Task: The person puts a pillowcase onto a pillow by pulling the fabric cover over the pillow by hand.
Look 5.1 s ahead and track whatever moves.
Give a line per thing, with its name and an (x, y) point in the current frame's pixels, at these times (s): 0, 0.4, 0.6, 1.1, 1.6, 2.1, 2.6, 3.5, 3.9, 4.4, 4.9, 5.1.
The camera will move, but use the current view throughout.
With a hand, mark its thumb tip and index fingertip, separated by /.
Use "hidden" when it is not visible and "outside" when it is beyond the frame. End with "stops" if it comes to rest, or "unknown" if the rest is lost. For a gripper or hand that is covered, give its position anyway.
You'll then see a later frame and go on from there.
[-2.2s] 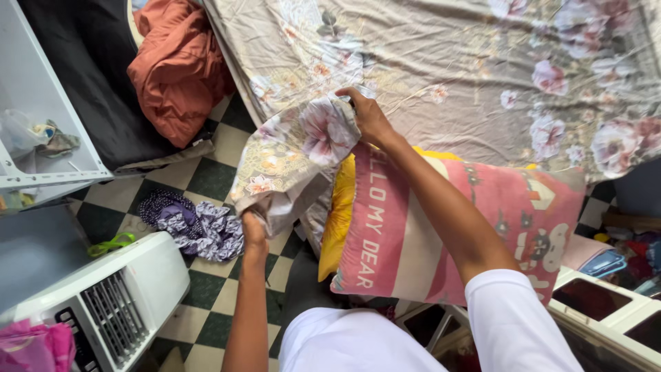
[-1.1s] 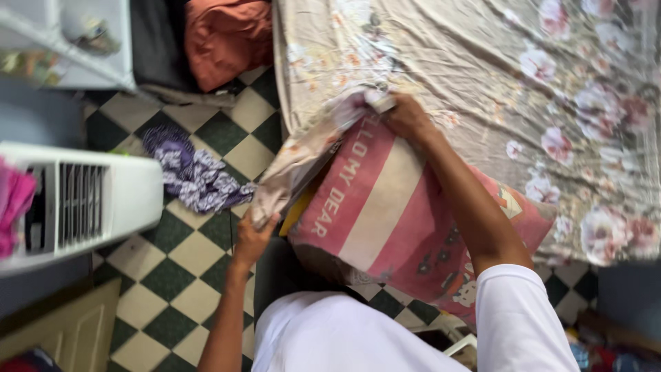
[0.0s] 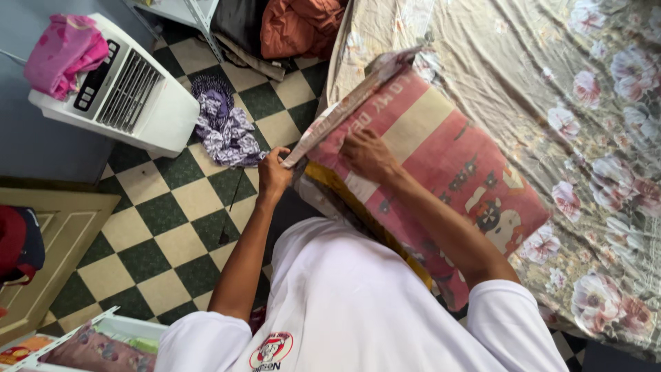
grey floral pillowcase: (346, 109) (327, 116) (320, 127) (331, 137) (324, 130) (331, 121) (333, 126) (335, 90) (330, 109) (328, 135) (313, 119) (304, 105)
pink cartoon-print pillow: (429, 181) (431, 175) (435, 173) (445, 179) (439, 169) (430, 177) (436, 179) stops
left hand: (296, 165)/(288, 153) (315, 160)/(306, 148) (312, 143)/(311, 139) (343, 160)/(344, 137) (340, 155)/(346, 133) (336, 149)/(339, 123) (333, 155)/(340, 136) (295, 96)/(301, 105) (303, 115)/(291, 105) (279, 146)/(268, 136) (286, 120)/(277, 114) (300, 100)/(294, 88)
right hand: (341, 158)/(344, 153) (348, 153)/(349, 149) (349, 155)/(350, 151) (351, 148)/(340, 115) (334, 123)/(334, 112) (340, 137)/(342, 126) (339, 111)/(340, 104) (371, 77)/(373, 55) (379, 99)/(368, 80) (394, 116)/(389, 91) (362, 101)/(358, 77) (304, 111)/(285, 69)

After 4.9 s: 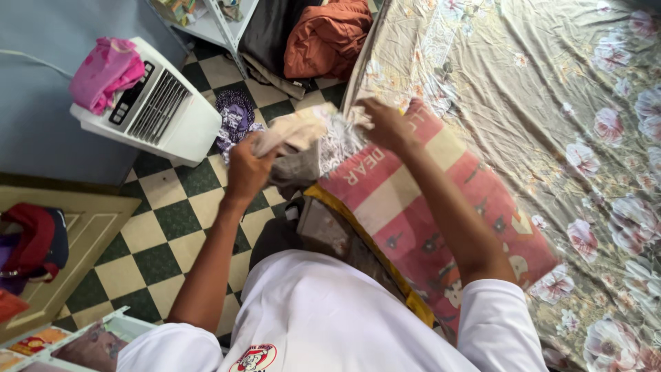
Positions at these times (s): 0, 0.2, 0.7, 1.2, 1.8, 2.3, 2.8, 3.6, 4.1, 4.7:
grey floral pillowcase: (305, 143) (295, 129) (309, 108) (350, 108) (343, 126) (354, 131) (354, 129) (351, 157) (355, 166) (351, 170)
pink cartoon-print pillow: (434, 212) (434, 212) (434, 212) (434, 212) (434, 212) (434, 212) (434, 212) (418, 226) (435, 241) (438, 232)
left hand: (276, 142)/(270, 136) (292, 125)/(288, 112) (282, 104)/(286, 95) (295, 132)/(300, 118) (290, 162)/(288, 156) (313, 184)/(307, 173) (310, 191)/(304, 180) (326, 220)/(332, 213) (342, 229)/(348, 217) (369, 231)/(354, 230)
right hand: (355, 129)/(353, 106) (295, 135)/(279, 95) (346, 111)/(346, 99) (414, 88)/(424, 72) (409, 74)/(413, 64) (429, 104)/(428, 99) (433, 98)/(437, 99) (444, 136)/(454, 134) (379, 177)/(376, 170) (379, 184)/(380, 180)

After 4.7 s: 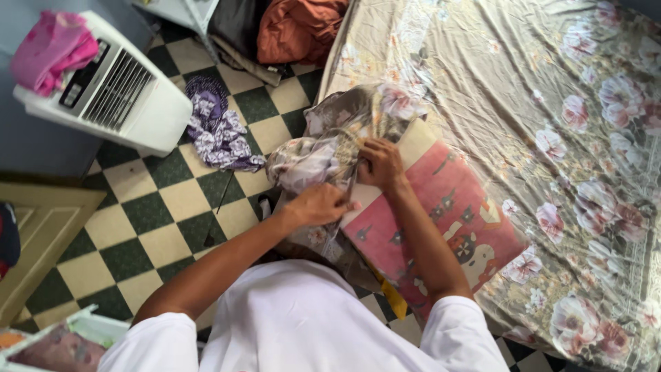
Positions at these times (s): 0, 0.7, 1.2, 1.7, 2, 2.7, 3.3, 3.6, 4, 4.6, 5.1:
grey floral pillowcase: (336, 150) (328, 116) (329, 148) (336, 144) (342, 143) (343, 148) (350, 141) (398, 101) (377, 107) (358, 121) (348, 121)
pink cartoon-print pillow: (423, 207) (413, 160) (397, 186) (397, 196) (397, 194) (402, 204) (411, 199) (465, 183) (441, 183) (435, 199) (430, 188)
left hand: (356, 209)/(341, 210) (347, 161)/(349, 153) (378, 125)/(374, 124) (396, 116)/(393, 110) (411, 123)/(402, 124) (407, 132)/(396, 115) (401, 137)/(402, 112) (409, 122)/(424, 78) (375, 143)/(392, 106) (383, 93)/(406, 63) (350, 125)/(349, 121)
right hand: (364, 162)/(365, 159) (362, 106)/(370, 100) (375, 130)/(401, 113) (394, 142)/(410, 134) (394, 141)/(409, 136) (438, 162)/(444, 166) (450, 178)/(451, 182) (469, 192)/(475, 195) (423, 191)/(428, 190) (387, 145)/(409, 131) (405, 140)/(406, 124)

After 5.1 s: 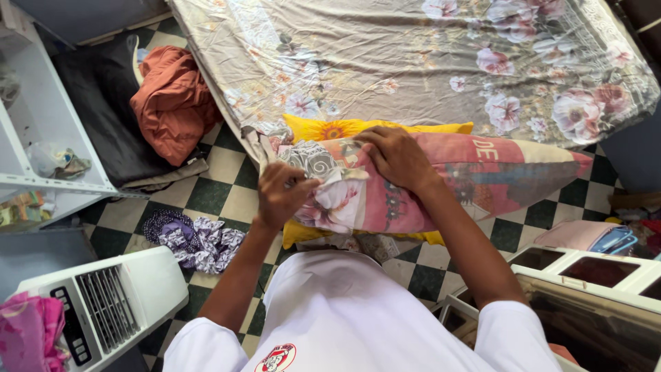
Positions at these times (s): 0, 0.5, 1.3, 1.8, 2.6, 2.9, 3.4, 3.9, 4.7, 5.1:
grey floral pillowcase: (315, 186) (307, 189) (311, 179) (329, 180) (333, 181) (335, 170) (312, 168) (317, 170) (307, 175) (316, 179)
pink cartoon-print pillow: (434, 184) (427, 184) (427, 183) (439, 187) (435, 191) (455, 175) (415, 170) (422, 176) (415, 183) (413, 182)
left hand: (319, 186)/(316, 186) (302, 185)/(307, 177) (292, 177)/(270, 168) (319, 187)/(301, 148) (322, 179)/(300, 149) (327, 199)/(307, 169) (331, 211)/(319, 209) (351, 189)/(330, 189) (342, 189)/(328, 199) (357, 190)/(347, 195)
right hand: (366, 152)/(354, 141) (320, 163)/(314, 158) (337, 148)/(340, 144) (357, 136)/(361, 131) (421, 133)/(417, 134) (457, 133)/(456, 150) (408, 192)/(415, 195) (404, 194)/(413, 195) (346, 165)/(354, 135) (345, 162)/(351, 136)

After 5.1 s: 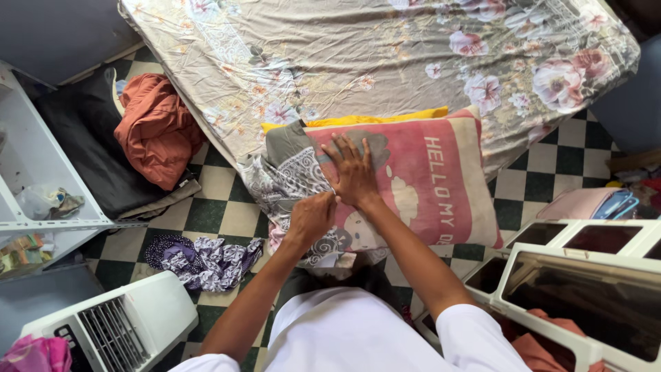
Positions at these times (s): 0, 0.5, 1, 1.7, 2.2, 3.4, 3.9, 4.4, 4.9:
grey floral pillowcase: (294, 191) (293, 195) (297, 210) (286, 200) (291, 198) (276, 197) (262, 173) (258, 181) (266, 185)
pink cartoon-print pillow: (393, 184) (394, 191) (390, 195) (376, 197) (386, 196) (381, 188) (383, 176) (386, 186) (375, 185)
left hand: (336, 198)/(328, 204) (328, 209)/(314, 211) (314, 143)/(297, 158) (331, 146)/(327, 150) (307, 133)/(301, 120) (296, 137)/(290, 142) (300, 167)/(294, 163) (290, 163)/(282, 162) (298, 140)/(287, 139)
right hand: (322, 171)/(324, 144) (315, 181)/(321, 152) (320, 181)/(325, 153) (331, 153)/(337, 136) (332, 151)/(342, 136) (384, 144)/(396, 160) (361, 174)/(370, 170) (318, 162)/(332, 133) (325, 160)/(334, 135)

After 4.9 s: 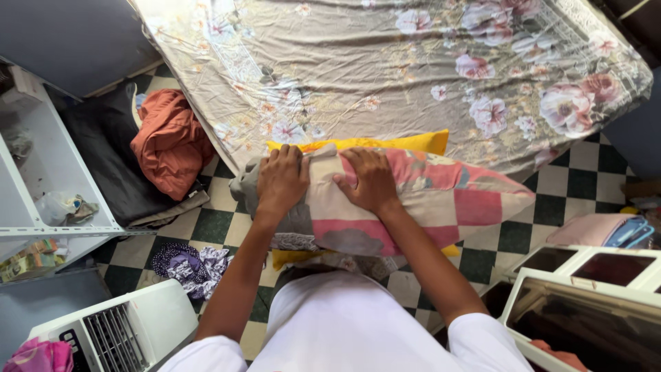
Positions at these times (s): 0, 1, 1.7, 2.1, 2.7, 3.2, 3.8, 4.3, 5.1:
grey floral pillowcase: (277, 202) (307, 212) (284, 208) (289, 212) (288, 214) (299, 201) (289, 200) (285, 204) (296, 196)
pink cartoon-print pillow: (382, 202) (404, 201) (379, 208) (389, 215) (393, 210) (388, 198) (389, 203) (397, 198) (382, 197)
left hand: (307, 158)/(297, 157) (352, 197)/(350, 201) (282, 186)/(269, 148) (288, 183)/(283, 168) (290, 200)/(283, 176) (308, 197)/(306, 167) (294, 197)/(286, 158) (282, 224)/(287, 180) (322, 226)/(305, 228)
right hand: (334, 178)/(343, 153) (363, 178)/(357, 156) (346, 167)/(351, 157) (338, 199)/(353, 163) (347, 179)/(353, 170) (362, 161)/(361, 155) (356, 161)/(379, 154) (379, 151)/(396, 164) (348, 208)/(357, 170)

